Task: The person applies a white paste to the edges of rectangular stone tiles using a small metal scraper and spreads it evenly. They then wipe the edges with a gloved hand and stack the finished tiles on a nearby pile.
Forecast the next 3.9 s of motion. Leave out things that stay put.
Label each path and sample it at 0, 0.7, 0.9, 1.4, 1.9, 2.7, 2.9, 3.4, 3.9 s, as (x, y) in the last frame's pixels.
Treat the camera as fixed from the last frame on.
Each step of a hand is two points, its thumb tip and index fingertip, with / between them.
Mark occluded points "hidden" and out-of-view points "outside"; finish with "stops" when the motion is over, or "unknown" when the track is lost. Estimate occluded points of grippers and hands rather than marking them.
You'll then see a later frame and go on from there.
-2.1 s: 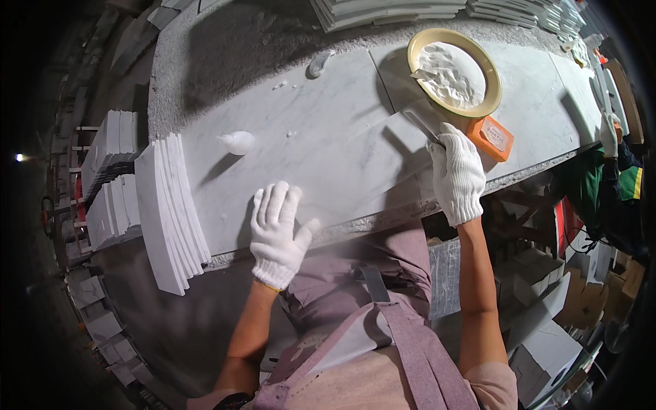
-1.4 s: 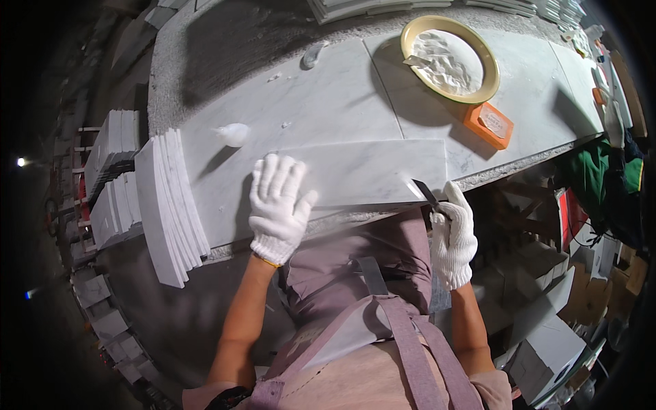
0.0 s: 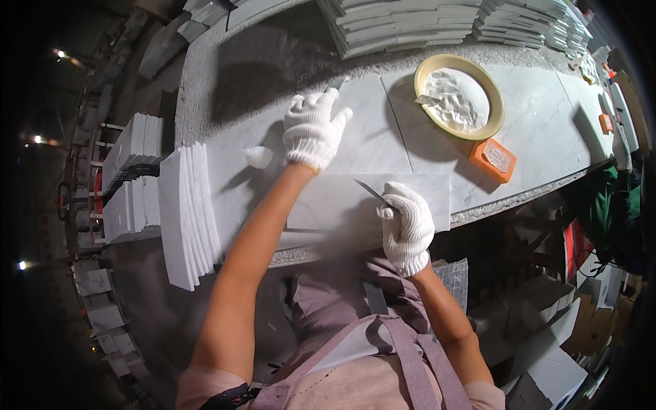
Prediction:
white marble tile: (364, 202) (364, 202) (364, 202) (364, 202) (364, 202) (364, 202) (364, 202) (364, 202) (383, 204)
small metal scraper: (373, 193) (375, 195) (376, 193) (381, 191) (381, 191) (395, 237) (416, 268) (482, 241) (503, 130)
curled piece of sandpaper: (336, 85) (328, 163) (307, 203) (316, 195) (331, 188) (328, 165) (344, 155) stops
left hand: (347, 114)/(335, 98) (303, 167)/(299, 154) (292, 203)/(282, 184) (300, 209)/(302, 199) (317, 192)/(320, 196) (318, 184)/(320, 183) (332, 173)/(326, 151) (417, 302)/(430, 274) (386, 236)/(401, 197)
right hand: (385, 205)/(390, 195) (388, 205)/(391, 198) (387, 207)/(389, 197) (392, 203)/(393, 190) (392, 202)/(392, 190) (408, 258)/(410, 246) (415, 281)/(419, 269) (469, 258)/(471, 245) (514, 155)/(513, 140)

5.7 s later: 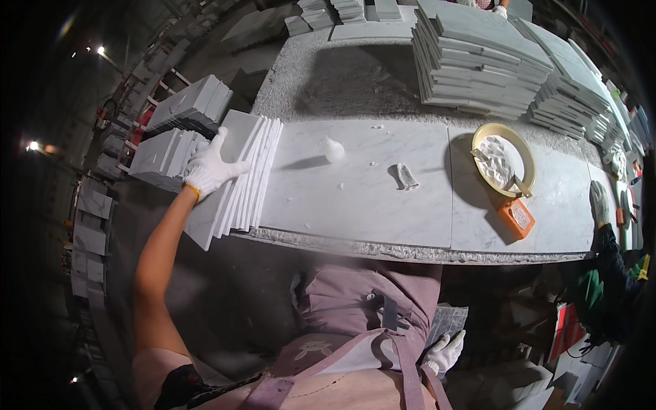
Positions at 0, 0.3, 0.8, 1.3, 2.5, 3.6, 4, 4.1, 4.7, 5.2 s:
white marble tile: (218, 184) (228, 178) (241, 155) stops
left hand: (248, 172)/(222, 128) (255, 159)/(230, 130) (243, 153)/(226, 128) (267, 141)/(249, 109) (410, 266)/(432, 263) (391, 253)/(399, 246) (398, 256)/(405, 237) (412, 257)/(412, 243) (552, 229)/(549, 223) (593, 224)/(592, 217)
right hand: (449, 336)/(466, 332) (449, 337)/(466, 332) (445, 336)/(463, 332) (445, 331)/(458, 331) (449, 333)/(447, 333) (547, 259)/(545, 249) (577, 283)/(573, 276) (579, 274)/(575, 267) (608, 225)/(599, 220) (629, 156)/(623, 150)

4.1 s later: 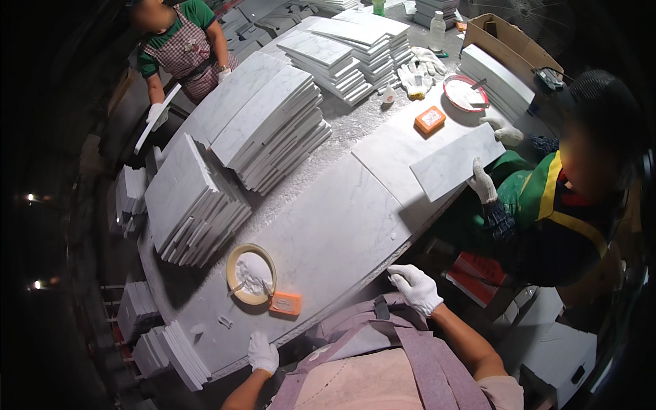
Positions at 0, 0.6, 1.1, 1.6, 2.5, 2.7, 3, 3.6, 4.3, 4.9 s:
bundle of marble tiles: (315, 49) (315, 49) (315, 49) (315, 49) (319, 43) (318, 43) (318, 42) (317, 42) (316, 45) (343, 47)
left hand: (271, 346)/(267, 338) (322, 282)/(323, 273) (361, 245)/(362, 232) (369, 113)/(354, 113) (322, 63)/(305, 88) (318, 68)/(305, 90) (313, 65)/(309, 80) (306, 57)/(310, 69) (323, 66)/(315, 66) (368, 92)/(336, 103)
right hand: (395, 279)/(391, 271) (368, 245)/(363, 239) (363, 118)/(359, 110) (362, 65)/(367, 60) (337, 60)/(342, 64) (337, 59)/(343, 63) (337, 52)/(337, 58) (337, 42)/(332, 55) (317, 40)/(308, 45) (382, 70)/(378, 73)

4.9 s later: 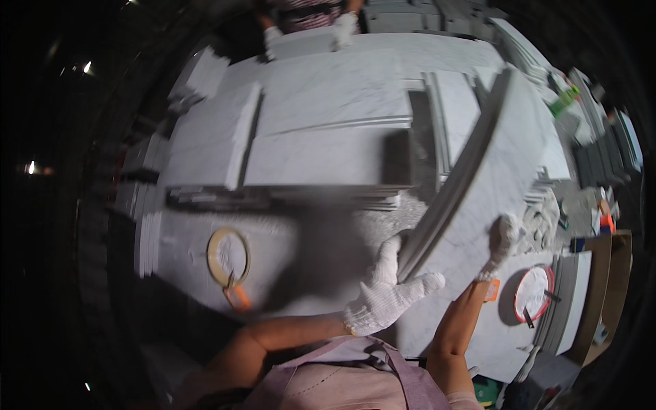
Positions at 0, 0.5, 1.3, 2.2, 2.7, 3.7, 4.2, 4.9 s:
bundle of marble tiles: (482, 184) (335, 280) (205, 315) (214, 267) (194, 268) stops
left hand: (438, 279)/(408, 232) (299, 363)/(283, 326) (197, 346)/(209, 343) (200, 294)/(203, 294) (236, 292)/(230, 277) (441, 185)/(427, 172) (450, 151)/(422, 152) (450, 151)/(425, 153)
right hand: (496, 219)/(491, 213) (341, 322)/(340, 318) (199, 316)/(200, 309) (265, 331)/(269, 323) (304, 315)/(302, 307) (471, 168)/(488, 168) (473, 164)/(481, 166) (460, 171)/(472, 168)

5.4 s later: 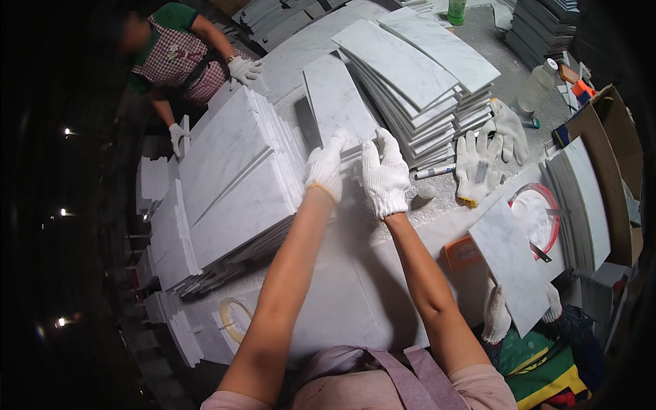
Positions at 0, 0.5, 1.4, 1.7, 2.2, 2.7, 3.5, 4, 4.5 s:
bundle of marble tiles: (339, 105) (338, 103) (341, 121) (367, 126) (339, 302) (263, 363) (233, 338) (229, 336) (220, 348)
left hand: (339, 130)/(338, 142) (325, 123)/(336, 127) (320, 154)/(333, 166) (334, 230)/(322, 205) (328, 383)/(307, 358) (291, 396)/(290, 391) (248, 371)/(243, 363) (225, 364)/(235, 356) (207, 360)/(201, 354)
right hand: (366, 142)/(381, 131) (377, 114)/(383, 113) (352, 108)/(345, 112) (393, 145)/(385, 140) (357, 334)/(351, 331) (255, 379)/(254, 369) (225, 352)/(233, 348) (263, 371)/(273, 366) (324, 348)/(328, 338)

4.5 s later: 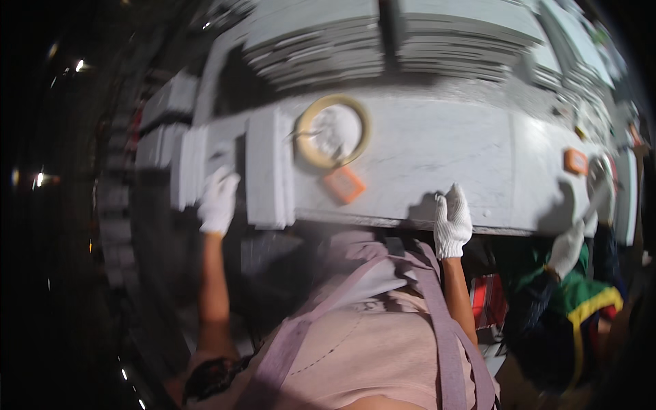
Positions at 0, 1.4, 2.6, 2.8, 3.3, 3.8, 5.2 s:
bundle of marble tiles: (263, 169) (282, 171) stops
left hand: (233, 181)/(225, 172) (294, 118)/(288, 94) (237, 200)/(234, 191) (246, 180)/(242, 164) (227, 185)/(225, 179) (238, 176)/(233, 166) (239, 178)/(236, 170)
right hand: (441, 198)/(454, 185) (441, 189)/(455, 179) (435, 193)/(449, 184) (405, 245)/(415, 235) (366, 274)/(371, 270) (371, 268)/(370, 269) (377, 269)/(380, 271)

